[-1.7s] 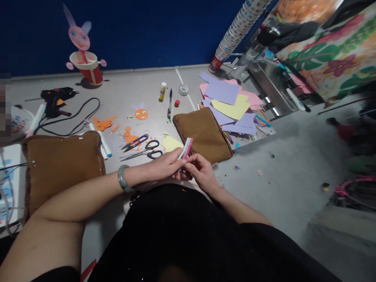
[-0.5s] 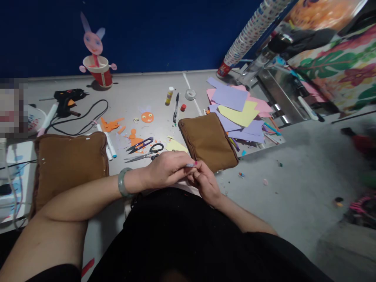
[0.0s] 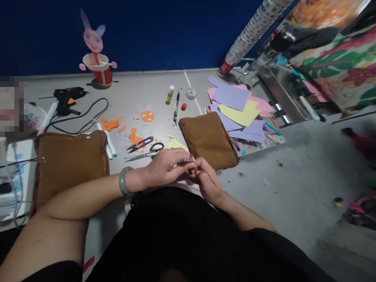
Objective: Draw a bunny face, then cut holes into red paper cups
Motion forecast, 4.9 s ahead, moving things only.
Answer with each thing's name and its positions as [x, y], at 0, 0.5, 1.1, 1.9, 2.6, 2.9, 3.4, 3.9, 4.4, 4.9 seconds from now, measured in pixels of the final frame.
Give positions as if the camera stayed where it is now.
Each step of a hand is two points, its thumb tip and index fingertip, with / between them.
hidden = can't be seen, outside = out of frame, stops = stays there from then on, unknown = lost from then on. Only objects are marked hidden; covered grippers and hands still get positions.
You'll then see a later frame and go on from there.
pink and pale blue straw bundle: [190, 159] [174, 131] [172, 130] [147, 99] [150, 119] [155, 122] [143, 102] [138, 104] [138, 105] [134, 99]
left hand: [195, 166]/[192, 171] [179, 130]/[176, 137] [175, 125]/[175, 137] [153, 98]/[151, 105] [159, 108]/[159, 114] [160, 109]/[159, 118] [146, 88]/[140, 94] [136, 84]/[136, 95] [134, 85]/[135, 92] [129, 77]/[128, 87]
right hand: [194, 171]/[194, 174] [192, 168]/[192, 172] [180, 146]/[180, 153] [159, 104]/[138, 92] [151, 101]/[153, 107] [149, 103]/[154, 110] [150, 93]/[148, 107] [143, 112]/[147, 115] [142, 115]/[148, 120] [147, 108]/[148, 111]

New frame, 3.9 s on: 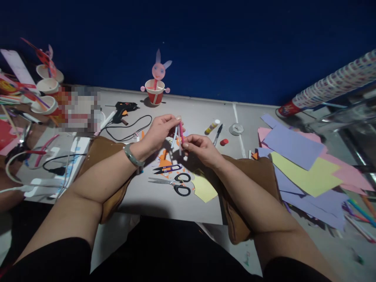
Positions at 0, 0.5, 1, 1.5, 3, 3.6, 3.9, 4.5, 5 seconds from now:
pink and pale blue straw bundle: [179, 134] [178, 135] [176, 129] [180, 129] [179, 127] [181, 128] [186, 131] [180, 131] [182, 134]
left hand: [183, 116]/[179, 125] [180, 116]/[180, 122] [178, 109]/[175, 116] [184, 115]/[177, 121] [181, 112]/[174, 118] [184, 115]/[176, 120] [187, 126]/[183, 125] [183, 116]/[183, 117] [190, 121]/[187, 125]
right hand: [182, 144]/[183, 145] [180, 147]/[183, 151] [187, 141]/[185, 142] [184, 140]/[187, 145] [187, 140]/[190, 148] [192, 139]/[193, 146] [195, 137]/[196, 143] [184, 158]/[197, 161] [182, 146]/[186, 148]

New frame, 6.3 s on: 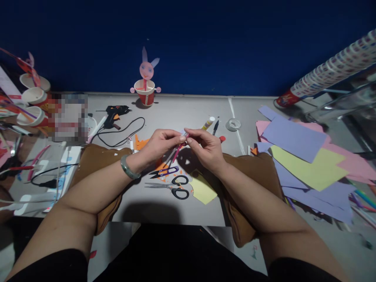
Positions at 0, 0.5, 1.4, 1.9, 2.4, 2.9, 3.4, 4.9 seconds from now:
pink and pale blue straw bundle: [177, 150] [177, 156] [162, 130] [162, 130] [174, 142] [158, 126] [167, 133] [171, 140]
clear tape roll: [234, 124] [234, 124] [232, 125] [190, 125] [188, 136] [170, 111] [179, 122] [183, 125]
left hand: [187, 138]/[186, 141] [193, 144]/[186, 151] [164, 114]/[167, 119] [168, 116]/[169, 121] [182, 134]/[184, 140] [163, 109]/[165, 113] [173, 120]/[176, 124] [180, 124]/[181, 129]
right hand: [187, 139]/[183, 131] [185, 139]/[186, 140] [226, 122]/[236, 125] [192, 117]/[191, 124] [193, 125]/[191, 133] [182, 150]/[183, 148] [181, 144]/[179, 136] [200, 134]/[198, 136]

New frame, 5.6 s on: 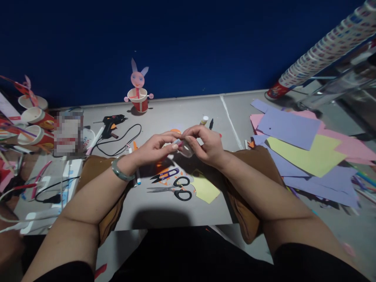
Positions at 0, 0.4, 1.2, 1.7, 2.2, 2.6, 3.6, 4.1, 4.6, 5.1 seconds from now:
pink and pale blue straw bundle: [178, 146] [180, 147] [165, 134] [169, 140] [153, 124] [151, 123] [156, 127] [162, 134] stops
clear tape roll: [186, 149] [187, 149] [180, 148] [174, 156] [160, 141] [160, 140] [161, 145] [167, 152] stops
purple thread snips: [165, 175] [165, 175] [165, 175] [165, 175] [165, 175] [164, 174] [180, 134] [178, 136] stops
left hand: [181, 146]/[183, 151] [182, 145]/[186, 151] [180, 137]/[177, 135] [184, 146]/[180, 145] [166, 123]/[164, 125] [165, 123]/[162, 125] [168, 129]/[167, 131] [178, 136]/[174, 138] [178, 139]/[175, 142] [178, 140]/[173, 144]
right hand: [187, 137]/[186, 139] [201, 132]/[198, 133] [186, 140]/[186, 140] [184, 142]/[185, 144] [173, 173]/[173, 168] [176, 173]/[170, 172] [184, 133]/[184, 142] [180, 137]/[183, 145] [179, 138]/[183, 146] [179, 138]/[186, 148]

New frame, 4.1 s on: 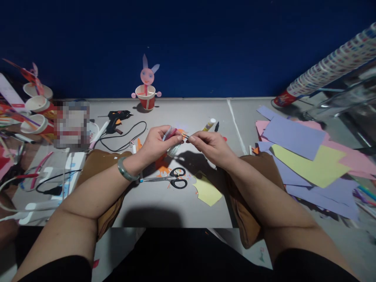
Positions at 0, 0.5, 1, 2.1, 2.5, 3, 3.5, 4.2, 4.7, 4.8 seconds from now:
purple thread snips: [186, 136] [186, 137] [186, 139] [191, 187] [198, 186] stops
right hand: [188, 137]/[189, 146] [188, 138]/[190, 147] [188, 138]/[192, 149] [193, 192]/[191, 182] [185, 143]/[191, 139] [189, 142]/[193, 143] [190, 159]/[189, 163] [192, 161]/[194, 165] [186, 157]/[188, 161] [185, 157]/[186, 160]

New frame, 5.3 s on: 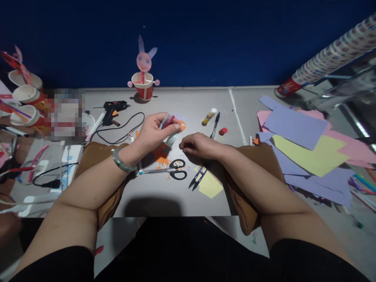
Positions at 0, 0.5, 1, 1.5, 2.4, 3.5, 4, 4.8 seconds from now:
pink and pale blue straw bundle: [168, 121] [158, 109] [159, 112] [160, 113] [170, 123] [173, 126] [171, 125] [172, 130]
clear tape roll: [171, 139] [164, 129] [164, 131] [165, 133] [175, 141] [179, 139] [180, 140] [200, 123]
left hand: [186, 126]/[179, 127] [173, 112]/[168, 115] [174, 114]/[170, 116] [176, 116]/[171, 117] [186, 127]/[180, 129] [185, 129]/[183, 129] [187, 127]/[183, 124] [173, 123]/[184, 118]
right hand: [185, 150]/[182, 151] [182, 145]/[183, 149] [186, 150]/[183, 153] [189, 151]/[191, 150] [183, 140]/[192, 132] [182, 136]/[185, 126] [182, 132]/[182, 132] [199, 115]/[198, 120]

